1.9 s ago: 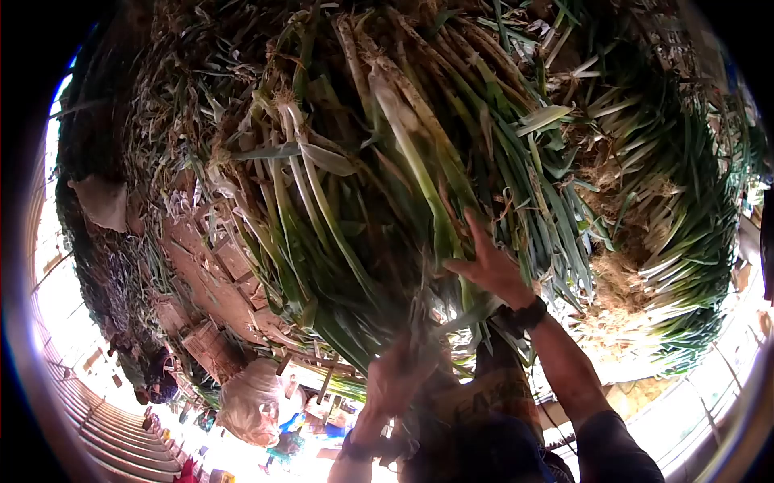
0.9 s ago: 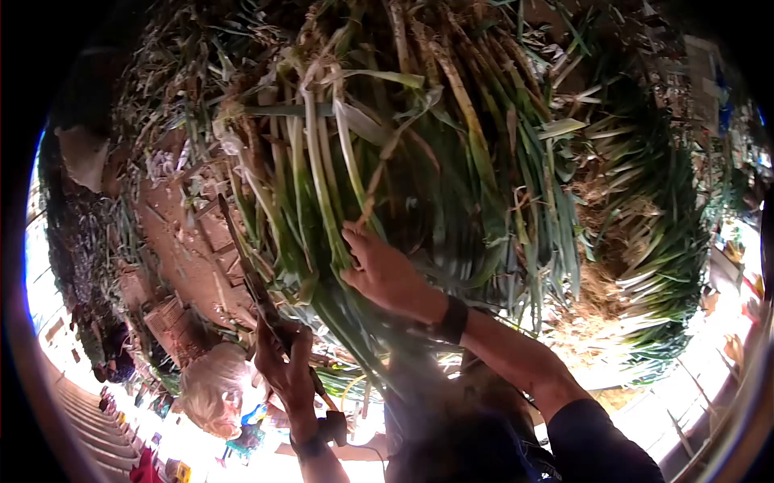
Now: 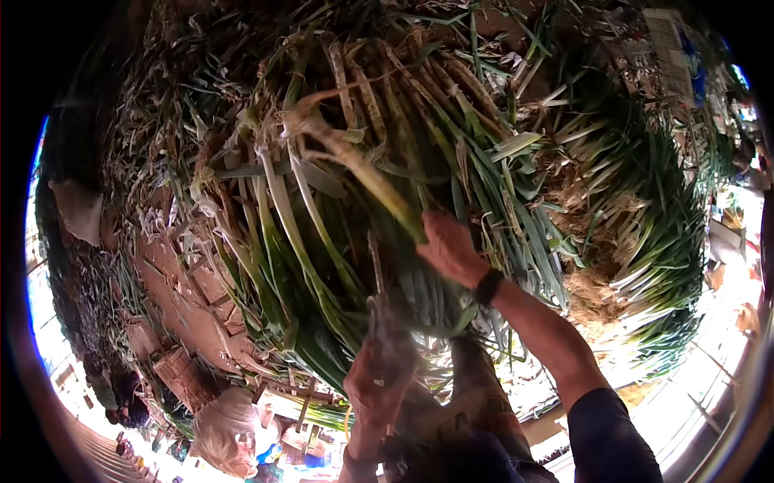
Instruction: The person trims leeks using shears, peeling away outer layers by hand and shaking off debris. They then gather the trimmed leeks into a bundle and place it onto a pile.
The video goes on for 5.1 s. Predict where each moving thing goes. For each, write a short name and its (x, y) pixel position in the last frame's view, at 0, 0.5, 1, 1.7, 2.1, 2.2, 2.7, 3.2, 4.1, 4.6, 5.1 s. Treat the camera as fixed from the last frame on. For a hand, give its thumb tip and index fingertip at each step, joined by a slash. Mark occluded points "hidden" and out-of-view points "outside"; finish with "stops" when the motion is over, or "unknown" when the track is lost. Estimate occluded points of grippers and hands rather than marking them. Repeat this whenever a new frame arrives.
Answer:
metal shears: (381, 308) (347, 340) (442, 367) (392, 266) (421, 354) (360, 345) (292, 340) (382, 303) (410, 256) (395, 188) (286, 357)
thick leek: (393, 203) (390, 238) (430, 273) (433, 268) (409, 259) (351, 271) (296, 240) stops
slender leek: hidden hidden hidden hidden hidden hidden (409, 173) (405, 175) (415, 239) (429, 236) (233, 266)
left hand: (412, 364)/(381, 329) (384, 380)/(362, 359) (460, 401)/(438, 374) (410, 284)/(393, 279) (420, 388)/(406, 364) (381, 391)/(369, 373) (336, 376)/(302, 352) (406, 358)/(379, 325) (426, 292)/(403, 283) (408, 208)/(392, 216) (309, 357)/(296, 343)
right hand: (420, 240)/(427, 221) (440, 309)/(421, 275) (451, 302)/(452, 277) (450, 307)/(452, 305) (432, 320)/(433, 300) (392, 345)/(394, 323) (349, 242)/(366, 214) (411, 213)/(423, 189) (439, 292)/(441, 275) (455, 291)/(458, 266) (335, 364)/(318, 311)

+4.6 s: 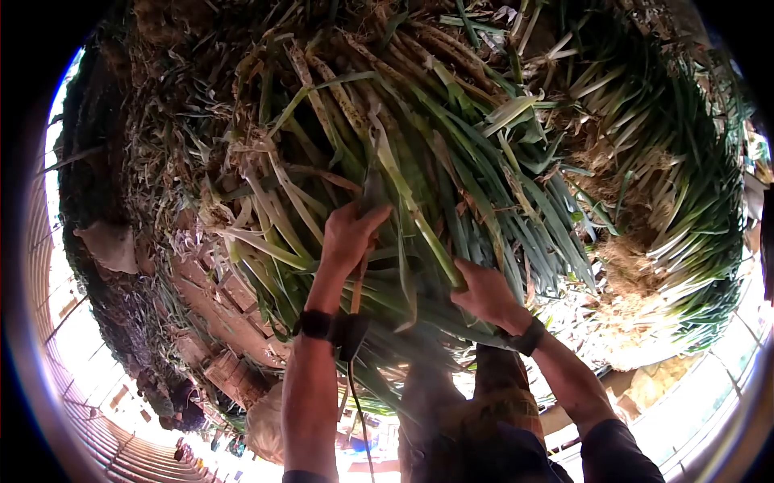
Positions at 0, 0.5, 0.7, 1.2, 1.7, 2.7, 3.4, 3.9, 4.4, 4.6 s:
metal shears: (370, 191) (286, 370) (286, 350) (407, 292) (454, 323) (315, 342) (418, 323) (439, 359) (446, 344) (421, 275)
slender leek: (426, 229) (226, 298) (277, 225) (292, 232) (292, 232) hidden hidden hidden hidden hidden
thin leek: hidden (415, 103) (415, 103) (423, 143) (442, 230) (305, 269) (304, 256) (304, 256) (304, 256) hidden
long leafy leek: hidden hidden hidden hidden (461, 161) (461, 161) (424, 184) (443, 269) (449, 262) (446, 263)
left hand: (384, 212)/(374, 220) (305, 370)/(296, 356) (309, 362)/(300, 353) (437, 344)/(409, 311) (475, 362)/(455, 339) (343, 344)/(320, 327) (445, 365)/(412, 334) (459, 398)/(434, 372) (465, 376)/(443, 357) (443, 307)/(416, 295)
right hand: (454, 291)/(457, 262) (306, 387)/(286, 341) (337, 285)/(332, 252) (441, 174)/(449, 163) (464, 288)/(469, 267) (365, 334)/(365, 302) (465, 210)/(471, 200) (476, 318)/(470, 292) (481, 317)/(478, 309) (479, 319)/(479, 310)

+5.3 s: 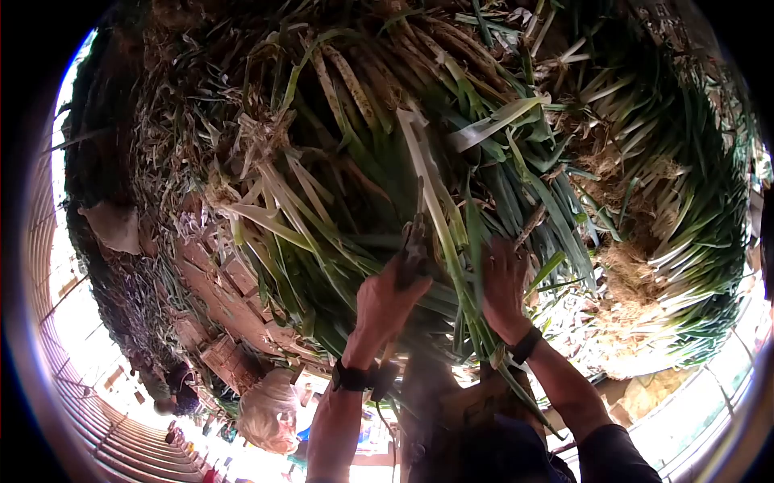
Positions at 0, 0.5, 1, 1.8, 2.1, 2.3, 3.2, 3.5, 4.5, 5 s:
metal shears: (415, 242) (360, 316) (296, 361) (336, 317) (393, 302) (406, 301) (454, 351) (453, 336) (397, 283) (341, 311)
long leafy leek: (443, 232) (386, 246) (294, 229) (312, 267) (312, 267) (312, 267) (312, 267) (312, 267) (312, 267) hidden
leek with a pale stalk: hidden hidden hidden (455, 92) (459, 89) (453, 92) (455, 250) (463, 255) (417, 255) (324, 234)
left hand: (425, 278)/(408, 259) (370, 354)/(355, 330) (325, 385)/(305, 366) (363, 344)/(332, 312) (410, 348)/(379, 314) (424, 349)/(390, 310) (464, 398)/(447, 366) (472, 372)/(447, 342) (402, 299)/(394, 295) (376, 330)/(358, 318)
right hand: (481, 267)/(485, 242) (406, 322)/(408, 283) (311, 329)/(305, 293) (424, 195)/(427, 169) (468, 110)/(479, 91) (465, 128)/(479, 116) (460, 320)/(477, 304) (471, 322)/(485, 307) (437, 361)/(441, 345) (523, 151)/(533, 134)

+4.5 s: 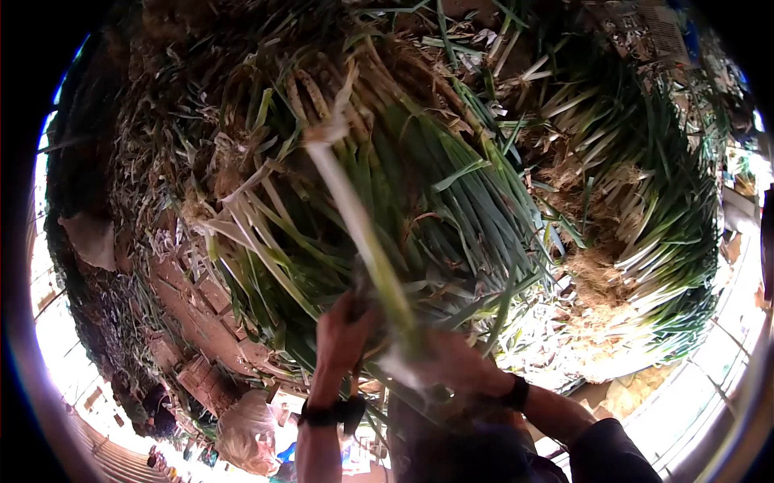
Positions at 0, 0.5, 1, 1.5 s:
metal shears: (359, 290) (308, 316) (385, 290) (413, 324)
leek with a pale stalk: (375, 260) (292, 244) stops
leek with a brown-skinned stalk: (474, 127) (474, 127) (478, 140) (469, 222)
left hand: (365, 305)/(357, 301) (341, 333)/(324, 323) (420, 327)/(385, 301) (439, 363)/(410, 334)
right hand: (399, 360)/(404, 346) (477, 165)/(487, 149) (496, 183)/(501, 166) (481, 279)/(486, 259)

